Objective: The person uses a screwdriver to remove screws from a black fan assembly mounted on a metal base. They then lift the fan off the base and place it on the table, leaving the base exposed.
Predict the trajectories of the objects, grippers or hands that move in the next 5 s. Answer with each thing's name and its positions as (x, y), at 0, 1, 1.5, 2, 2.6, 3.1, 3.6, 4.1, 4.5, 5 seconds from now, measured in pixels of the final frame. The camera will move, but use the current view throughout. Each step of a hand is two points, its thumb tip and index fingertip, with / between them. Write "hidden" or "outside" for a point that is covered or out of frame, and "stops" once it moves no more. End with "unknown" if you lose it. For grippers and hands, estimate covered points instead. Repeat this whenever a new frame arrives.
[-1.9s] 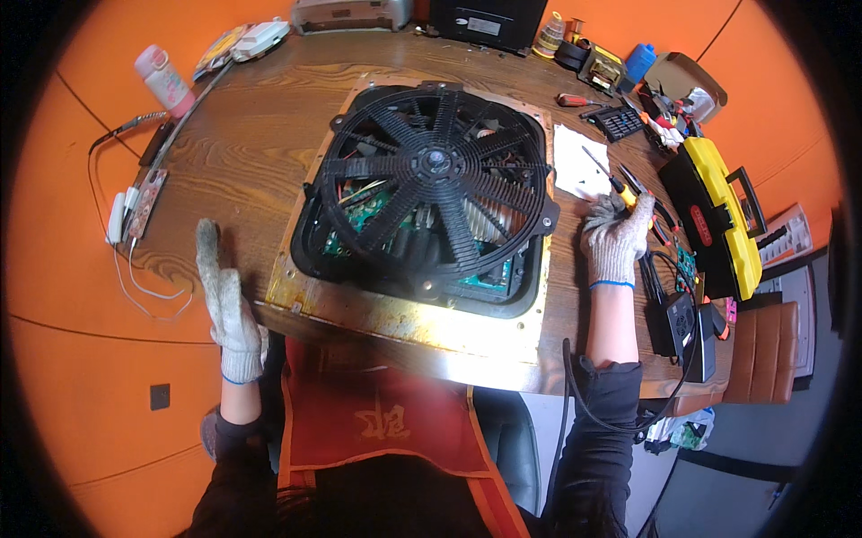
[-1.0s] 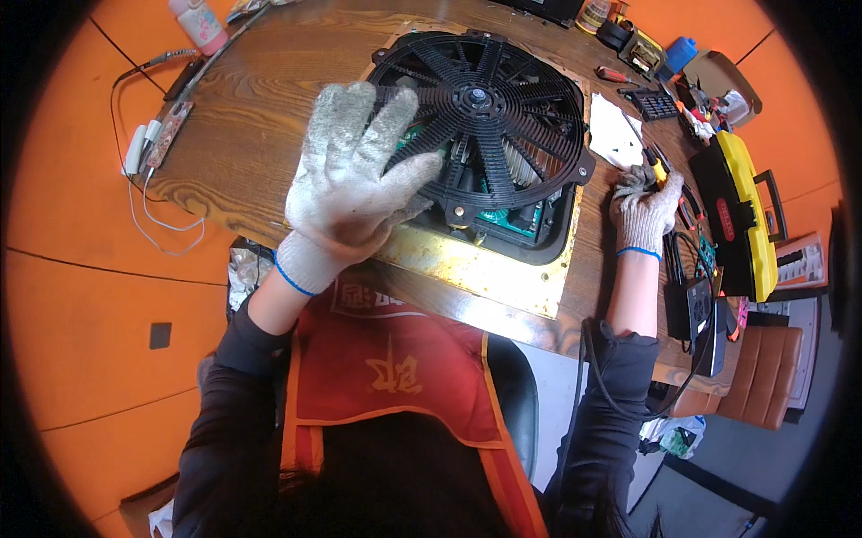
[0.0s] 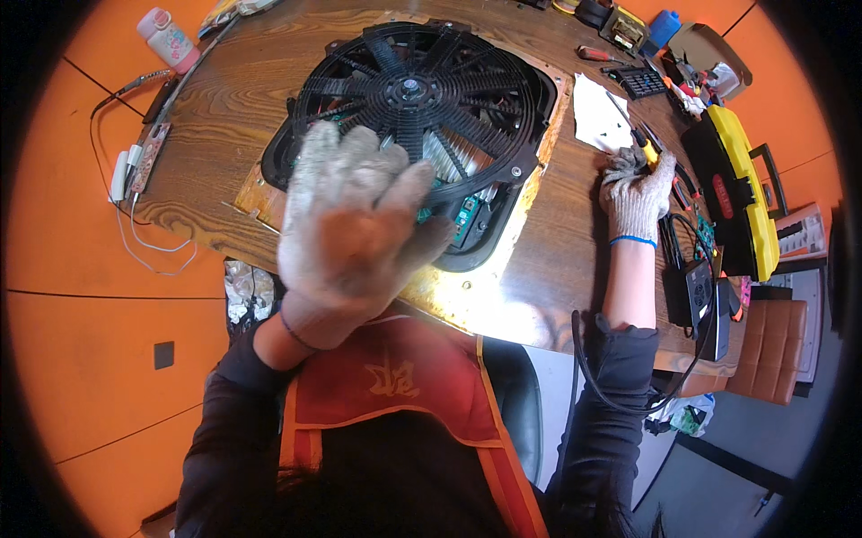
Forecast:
black fan assembly on metal base: (411, 139) (372, 108) (363, 114) (361, 126) (352, 143) (356, 139) stops
yellow-handled screwdriver: (644, 144) (644, 148) (644, 149) (644, 147) (642, 153) (599, 133) (600, 132) (598, 140) (583, 144) (588, 143)
left hand: (429, 226)/(417, 171) (292, 191)/(292, 139) (351, 178)/(337, 146) (331, 207)/(315, 181) (256, 211)/(254, 177) (315, 246)/(289, 192) (318, 253)/(289, 190) (311, 253)/(286, 193) (312, 254)/(284, 193) (315, 251)/(292, 192)
right hand: (671, 151)/(644, 150) (670, 154)/(642, 150) (670, 156)/(642, 150) (669, 155)/(640, 152) (668, 160)/(636, 149) (600, 127)/(605, 120) (587, 134)/(602, 121) (578, 138)/(595, 123) (563, 143)/(577, 127) (566, 136)/(585, 123)

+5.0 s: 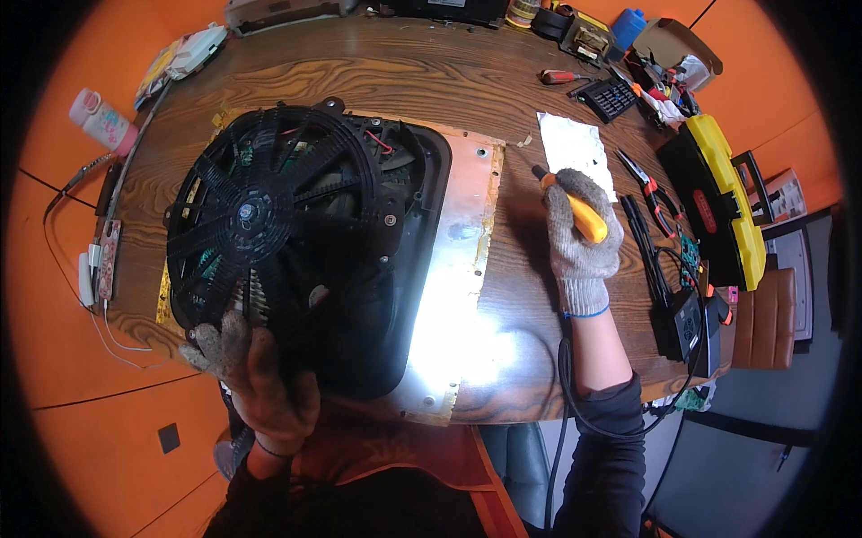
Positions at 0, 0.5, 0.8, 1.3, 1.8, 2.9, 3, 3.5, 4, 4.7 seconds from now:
yellow-handled screwdriver: (566, 196) (563, 194) (552, 202) (541, 191) (549, 169) (534, 182) (531, 179) (536, 178) (522, 181) (536, 174)
left hand: (298, 376)/(258, 328) (299, 374)/(256, 325) (298, 374)/(256, 325) (308, 371)/(260, 322) (311, 367)/(260, 316) stops
right hand: (540, 192)/(561, 172) (536, 187)/(556, 166) (531, 199)/(544, 178) (514, 188)/(527, 170) (526, 163)/(539, 144) (512, 178)/(523, 153) (508, 179)/(520, 154) (508, 172)/(524, 151) (498, 174)/(511, 153) (509, 171)/(526, 146)

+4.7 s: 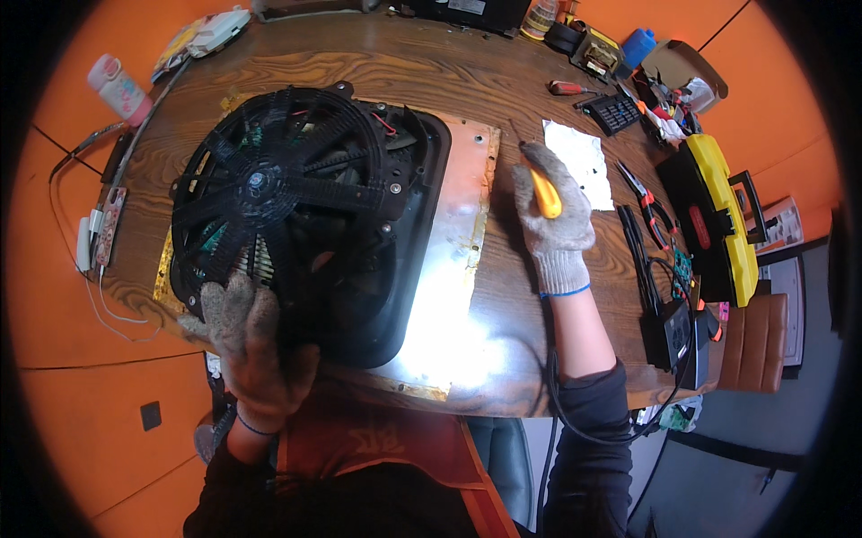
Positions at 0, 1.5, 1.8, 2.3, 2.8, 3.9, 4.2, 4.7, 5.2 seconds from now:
yellow-handled screwdriver: (537, 176) (532, 181) (527, 175) (537, 177) (586, 173) (629, 201) stops
left hand: (309, 346)/(263, 291) (306, 346)/(260, 291) (307, 350)/(261, 291) (306, 346)/(262, 292) (305, 345)/(262, 288) (524, 178)/(544, 155) (527, 165)/(543, 137) (526, 161)/(539, 139) (529, 165)/(550, 141)
right hand: (512, 171)/(530, 149) (506, 176)/(521, 152) (510, 176)/(523, 153) (511, 172)/(527, 152) (565, 167)/(588, 148) (626, 181)/(613, 174) (620, 183)/(609, 178) (625, 183)/(611, 180) (611, 184)/(602, 180)

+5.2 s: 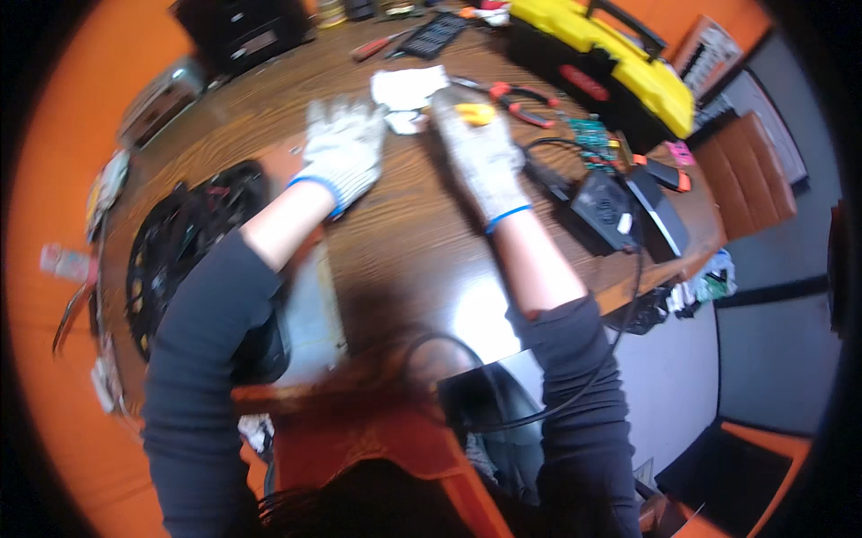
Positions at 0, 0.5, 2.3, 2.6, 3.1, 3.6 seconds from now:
yellow-handled screwdriver: (455, 113) (490, 98) (355, 219) (336, 216) stops
phone in pink patterned case: (112, 366) (112, 366) (112, 366) (112, 366) (125, 356) (143, 354)
left hand: (366, 138)/(380, 103) (356, 122)/(369, 109) (172, 380)/(146, 374) (167, 350)/(153, 340) (139, 367)/(120, 366) (149, 350)/(132, 355)
right hand: (437, 103)/(440, 105) (479, 82)/(491, 79) (394, 197)/(360, 166) (399, 203)/(410, 153) (453, 267)/(462, 229) (452, 302)/(453, 266)

